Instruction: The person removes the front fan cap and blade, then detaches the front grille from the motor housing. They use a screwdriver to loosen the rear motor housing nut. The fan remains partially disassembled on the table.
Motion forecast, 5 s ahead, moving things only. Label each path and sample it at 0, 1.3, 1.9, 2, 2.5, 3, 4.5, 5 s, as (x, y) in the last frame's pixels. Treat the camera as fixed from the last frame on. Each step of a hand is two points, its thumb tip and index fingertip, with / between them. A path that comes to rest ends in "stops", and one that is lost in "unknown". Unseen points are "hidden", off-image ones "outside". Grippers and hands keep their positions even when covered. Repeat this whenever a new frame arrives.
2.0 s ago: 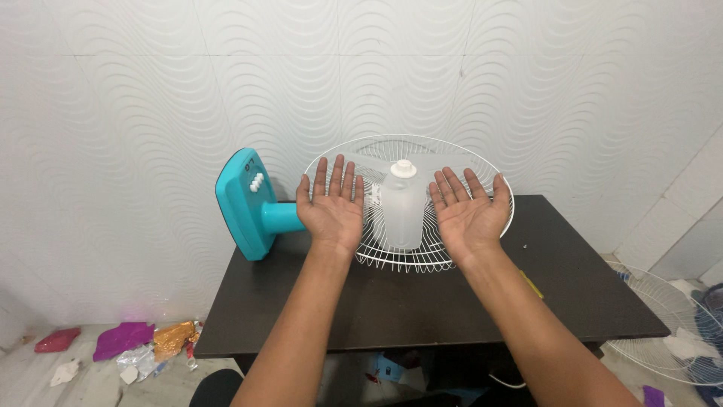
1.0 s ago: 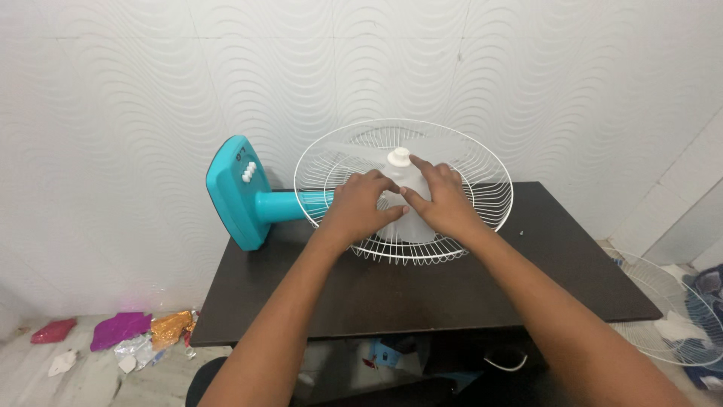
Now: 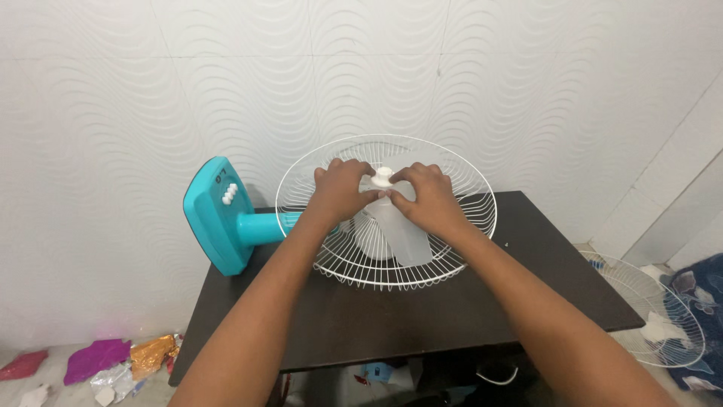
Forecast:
left hand: (379, 198)/(368, 179) (372, 181)/(368, 175) (367, 179)/(363, 165) (366, 180)/(363, 165) (368, 182)/(363, 169) (368, 183)/(364, 168) (381, 209)/(365, 157) (381, 212)/(365, 146)
right hand: (389, 196)/(393, 182) (382, 181)/(377, 171) (371, 176)/(383, 170) (373, 176)/(382, 169) (375, 180)/(388, 173) (378, 180)/(375, 173) (375, 182)/(369, 159) (375, 172)/(380, 177)

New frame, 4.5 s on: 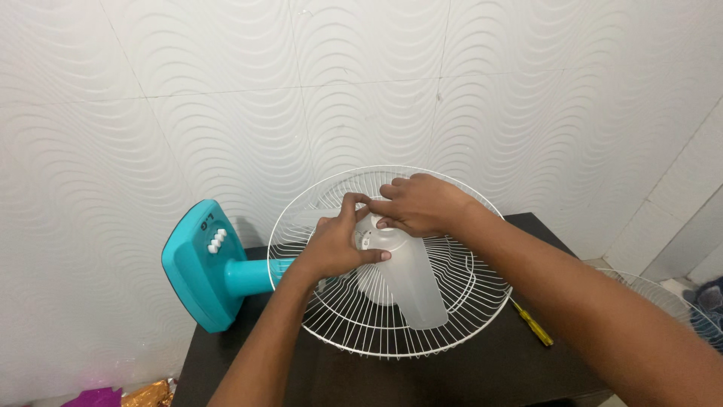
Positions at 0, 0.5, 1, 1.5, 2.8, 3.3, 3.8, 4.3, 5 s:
left hand: (388, 261)/(366, 201) (390, 265)/(366, 189) (391, 266)/(367, 184) (394, 263)/(369, 203) (392, 265)/(376, 217) (391, 264)/(367, 216) (391, 263)/(374, 209) (394, 266)/(373, 219) (393, 261)/(378, 220)
right hand: (379, 230)/(370, 202) (378, 216)/(385, 220) (385, 225)/(401, 220) (376, 221)/(402, 210) (376, 240)/(403, 225) (375, 241)/(403, 222) (378, 242)/(405, 223) (374, 242)/(400, 215) (387, 253)/(389, 213)

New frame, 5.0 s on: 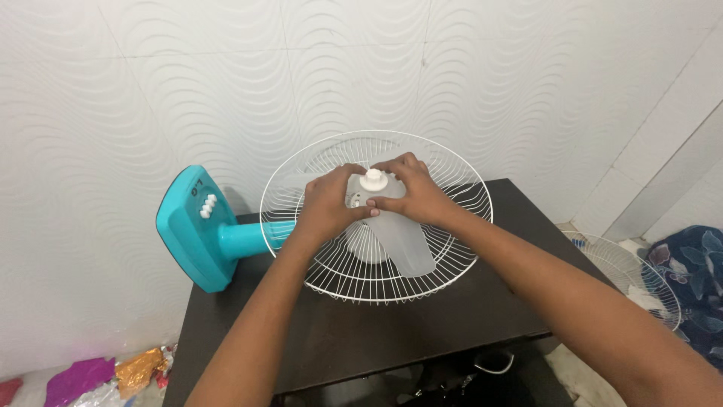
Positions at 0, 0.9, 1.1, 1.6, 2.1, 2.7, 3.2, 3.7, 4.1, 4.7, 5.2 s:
left hand: (378, 214)/(364, 176) (377, 212)/(365, 165) (376, 214)/(360, 173) (376, 216)/(360, 175) (377, 213)/(360, 173) (377, 215)/(360, 176) (377, 216)/(361, 173) (378, 214)/(363, 163) (377, 214)/(361, 162) (376, 215)/(361, 162) (378, 203)/(366, 162)
right hand: (372, 208)/(374, 171) (369, 208)/(385, 176) (368, 207)/(382, 166) (367, 206)/(383, 168) (369, 208)/(387, 176) (369, 208)/(385, 174) (365, 210)/(383, 172) (365, 211)/(382, 172) (365, 209)/(378, 167) (365, 206)/(375, 170) (371, 179)/(378, 167)

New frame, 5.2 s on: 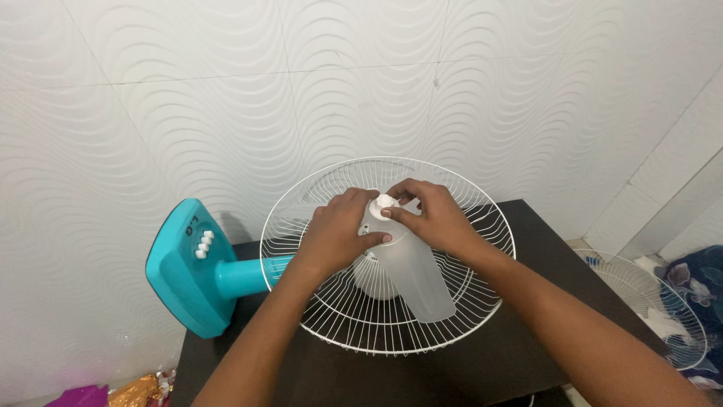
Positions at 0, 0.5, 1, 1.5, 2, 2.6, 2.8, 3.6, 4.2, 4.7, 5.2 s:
white round blade cap: (384, 206) (410, 207) (413, 221) (380, 229) (342, 230) (336, 233) (337, 232) (446, 227) (537, 347) (475, 311) (472, 304)
translucent three-wing fan blade: (385, 224) (392, 219) (389, 227) (389, 227) (381, 226) (379, 221) (381, 210) (596, 175) (581, 251) (525, 249) (530, 249)
left hand: (390, 242)/(376, 197) (403, 240)/(393, 191) (398, 248)/(387, 223) (389, 234)/(379, 220) (347, 227)/(353, 223) (359, 219)/(360, 235) (359, 216)/(362, 229) (453, 228)/(452, 196) (550, 357)/(548, 337) (473, 319)/(477, 305) (475, 314)/(472, 297)
right hand: (382, 215)/(388, 202) (418, 223)/(411, 189) (417, 242)/(410, 229) (393, 247)/(382, 240) (406, 225)/(419, 228) (393, 228)/(396, 237) (395, 218)/(394, 228) (612, 184)/(596, 200) (590, 256)/(577, 264) (540, 259)/(535, 251) (552, 258)/(560, 240)

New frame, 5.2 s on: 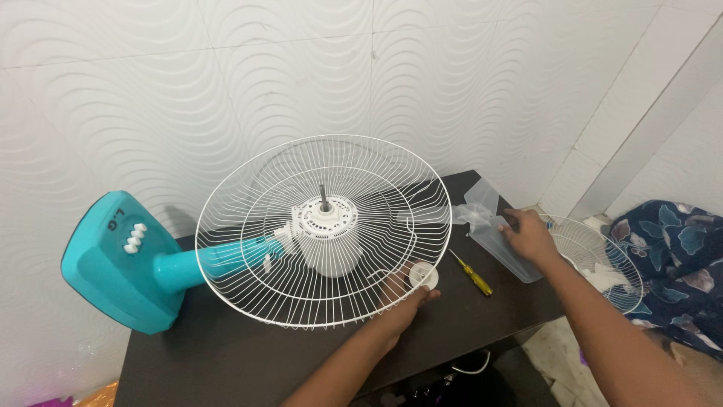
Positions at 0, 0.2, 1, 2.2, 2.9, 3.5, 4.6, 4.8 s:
white round blade cap: (423, 277) (424, 272) (476, 241) hidden hidden hidden hidden hidden
left hand: (425, 286)/(423, 270) (427, 276)/(418, 266) (419, 274)/(411, 264) (217, 238)/(230, 237) (320, 224)/(328, 195) (326, 230)/(327, 198) (314, 206)/(308, 209) (317, 206)/(313, 215)
right hand: (500, 226)/(507, 208) (474, 233)/(475, 227) (470, 256)/(474, 229) (353, 225)/(354, 208) (333, 224)/(344, 199) (336, 223)/(337, 204) (332, 234)/(341, 208) (341, 231)/(340, 207)

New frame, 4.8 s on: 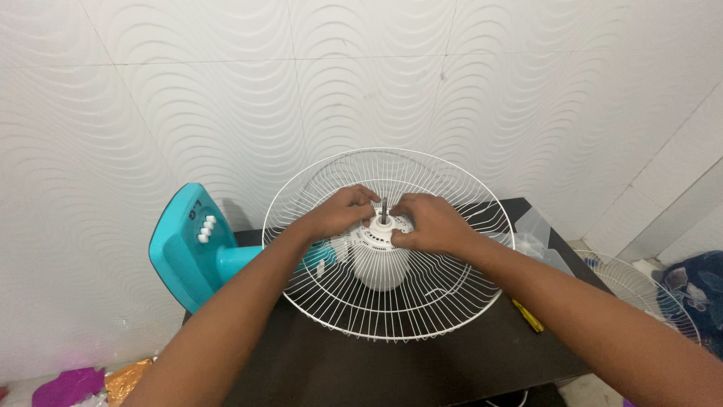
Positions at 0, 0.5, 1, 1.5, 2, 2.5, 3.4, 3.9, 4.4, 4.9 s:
left hand: (374, 213)/(368, 221) (370, 230)/(364, 226) (364, 215)/(377, 214) (371, 211)/(367, 222) (371, 214)/(367, 222) (370, 217)/(368, 221) (364, 223)/(374, 217) (364, 224)/(377, 215) (363, 223)/(375, 215) (363, 223)/(380, 209)
right hand: (398, 241)/(396, 217) (396, 220)/(397, 213) (395, 238)/(396, 212) (393, 228)/(394, 212) (396, 226)/(393, 215) (395, 224)/(394, 214) (397, 229)/(393, 214) (395, 236)/(394, 215) stops

